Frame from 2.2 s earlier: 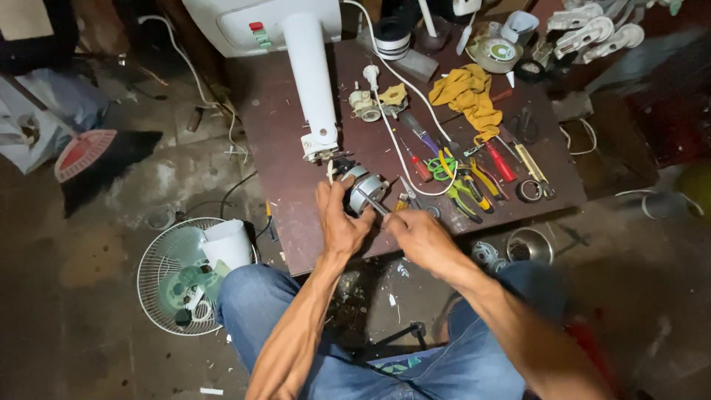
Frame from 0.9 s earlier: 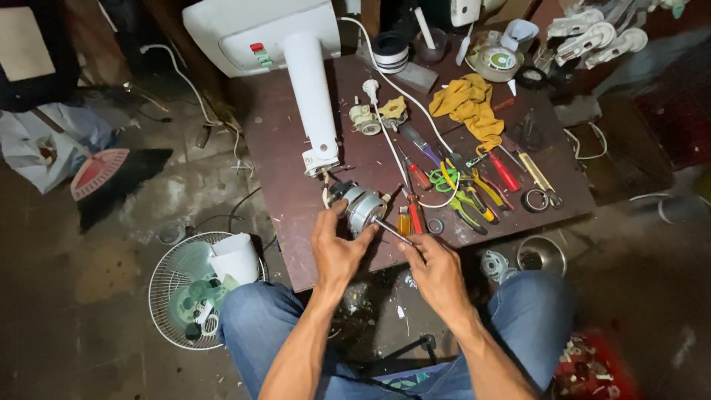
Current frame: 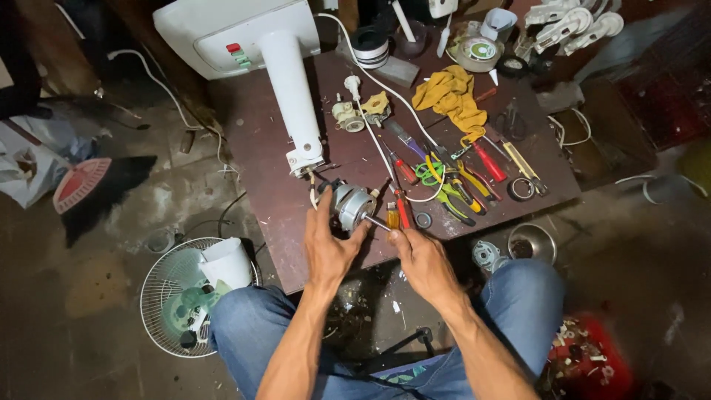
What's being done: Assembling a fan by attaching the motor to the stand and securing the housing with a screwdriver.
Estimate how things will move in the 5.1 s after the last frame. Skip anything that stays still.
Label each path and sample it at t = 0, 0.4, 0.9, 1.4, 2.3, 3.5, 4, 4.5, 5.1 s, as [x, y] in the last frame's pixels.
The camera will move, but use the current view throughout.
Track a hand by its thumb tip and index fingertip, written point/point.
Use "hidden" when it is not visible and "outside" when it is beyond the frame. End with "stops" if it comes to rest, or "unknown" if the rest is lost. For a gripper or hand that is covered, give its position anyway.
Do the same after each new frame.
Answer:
silver fan motor: [351, 206] [350, 206] [353, 209] [334, 201] stops
yellow and black pliers: [473, 181] [473, 181] [473, 181] [462, 174] [406, 228] [449, 191] [455, 196] stops
left hand: [367, 225]/[331, 190] [367, 227]/[337, 190] [365, 231]/[339, 192] [353, 217]/[314, 184] [353, 214]/[313, 185] [347, 212]/[306, 186] [354, 215]/[313, 187] stops
right hand: [394, 232]/[394, 248] [387, 241]/[394, 263] [385, 246]/[388, 264] [451, 195]/[471, 171] [398, 228]/[406, 218] [426, 210]/[434, 192] [382, 212]/[384, 191] [345, 214]/[361, 211] [356, 222]/[376, 189]

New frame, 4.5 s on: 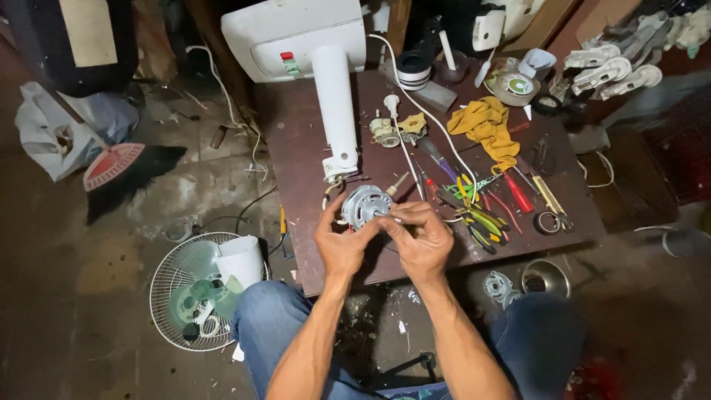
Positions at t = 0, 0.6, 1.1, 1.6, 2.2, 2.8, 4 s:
silver fan motor: [366, 207] [365, 206] [367, 209] [370, 221] [387, 219] stops
left hand: [386, 222]/[345, 194] [382, 223]/[346, 193] [384, 225]/[348, 194] [379, 235]/[354, 200] [335, 198]/[318, 188] [338, 209]/[325, 201] [352, 210]/[343, 204]
right hand: [379, 220]/[394, 220] [386, 230]/[410, 201] [376, 233]/[398, 204] [365, 257]/[385, 197] [394, 220]/[397, 242] [462, 255]/[464, 263] [405, 157]/[409, 142]

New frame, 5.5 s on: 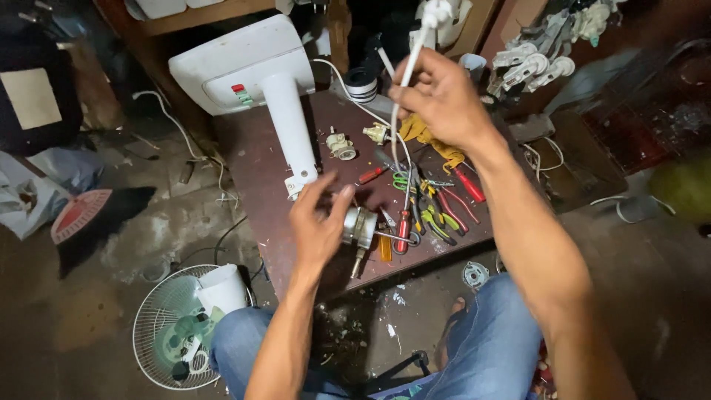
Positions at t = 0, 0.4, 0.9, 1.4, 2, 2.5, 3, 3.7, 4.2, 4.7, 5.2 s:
yellow and black pliers: [431, 203] [431, 203] [436, 179] [452, 180] hidden hidden hidden [408, 173] stops
white power cord with plug: [431, 20] [372, 25] [347, 64] [403, 82] [391, 76] [299, 65] [182, 190] outside [102, 238] [215, 164] [221, 150]
yellow cloth: [431, 137] [431, 137] [431, 137] [431, 137] [431, 137] [443, 127] [429, 126] [409, 131] stops
left hand: [351, 193]/[337, 171] [376, 77]/[385, 79] [377, 67]/[394, 71] [436, 84]/[449, 95] outside outside unknown
right hand: [395, 97]/[396, 84] [428, 119]/[430, 93] [430, 189]/[433, 171] [457, 182]/[460, 174] [455, 176]/[450, 173] [395, 130]/[414, 133] [419, 148]/[425, 136] [284, 181]/[279, 165] [128, 265]/[100, 209] [211, 175]/[215, 143] [226, 152]/[238, 145]

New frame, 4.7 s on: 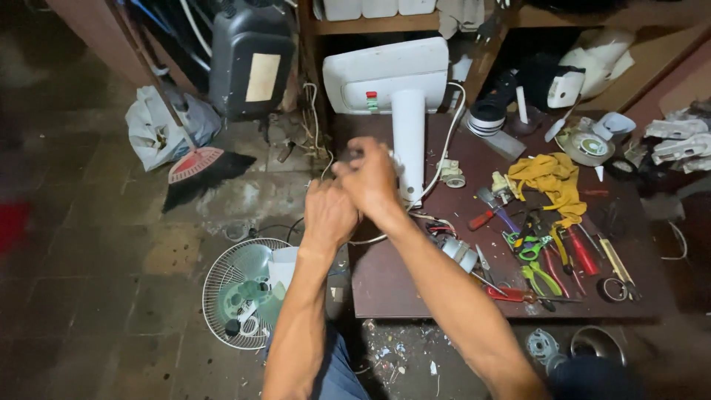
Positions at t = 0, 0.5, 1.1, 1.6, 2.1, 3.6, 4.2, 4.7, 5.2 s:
white power cord with plug: [353, 162] [362, 151] [388, 83] [344, 79] [310, 76] [305, 96] [312, 96] [316, 106] [316, 106]
beige power socket block: hidden hidden hidden [237, 58] [234, 52] [255, 71] [260, 73] [240, 70] hidden
black plastic jerrycan with label: [251, 67] [251, 67] [234, 78] [182, 102] [170, 105] [180, 105] [208, 111] hidden hidden
left hand: [356, 192]/[348, 190] [368, 176]/[358, 185] [347, 59]/[318, 35] [243, 95]/[241, 65] [235, 63]/[245, 51] [243, 92]/[266, 78] [245, 88]/[267, 89] [246, 101]/[248, 96] [390, 253]/[387, 258]
right hand: [339, 169]/[351, 141] [353, 151]/[362, 146] [382, 100]/[375, 96] [351, 97]/[348, 87] [321, 94]/[319, 71] [300, 107]/[299, 89] [300, 108]/[302, 78] [545, 190]/[537, 173] [558, 284]/[560, 274]

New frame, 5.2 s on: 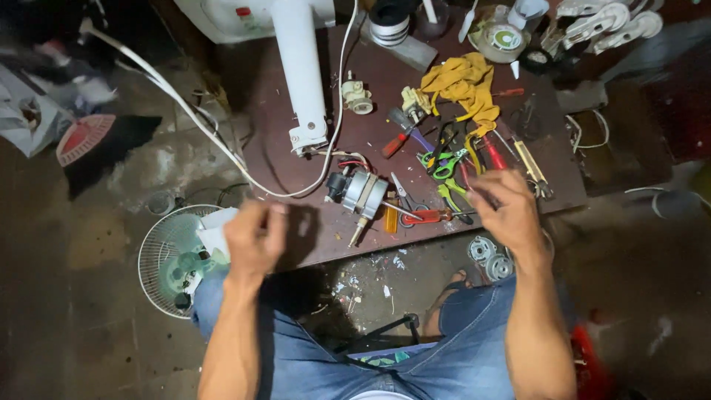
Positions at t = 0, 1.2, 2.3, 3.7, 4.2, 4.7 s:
left hand: [278, 206]/[277, 212] [357, 257]/[335, 273] [359, 257]/[332, 273] [358, 258]/[335, 271] stops
right hand: [469, 195]/[469, 185] [441, 208]/[441, 198] [464, 184]/[468, 189] [476, 177]/[474, 181] [487, 177]/[485, 165] [476, 161]/[479, 151]

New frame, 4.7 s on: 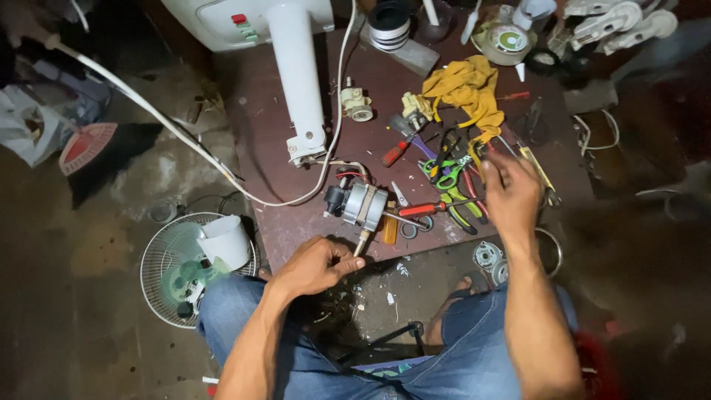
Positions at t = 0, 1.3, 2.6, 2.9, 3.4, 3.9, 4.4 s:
yellow cloth: [467, 91] [464, 117] [460, 120] [459, 119] [459, 120] [462, 119] [461, 113]
left hand: [360, 264]/[340, 278] [352, 271]/[337, 273] [351, 272]/[338, 274] [351, 272]/[337, 274] [351, 272]/[338, 274] [353, 272]/[339, 273] [258, 66]/[224, 15]
right hand: [485, 166]/[488, 156] [486, 124]/[484, 114] [473, 133]/[474, 125] [471, 134]/[474, 125] [472, 134]/[473, 125] [471, 135]/[472, 126] [470, 128]/[473, 121]

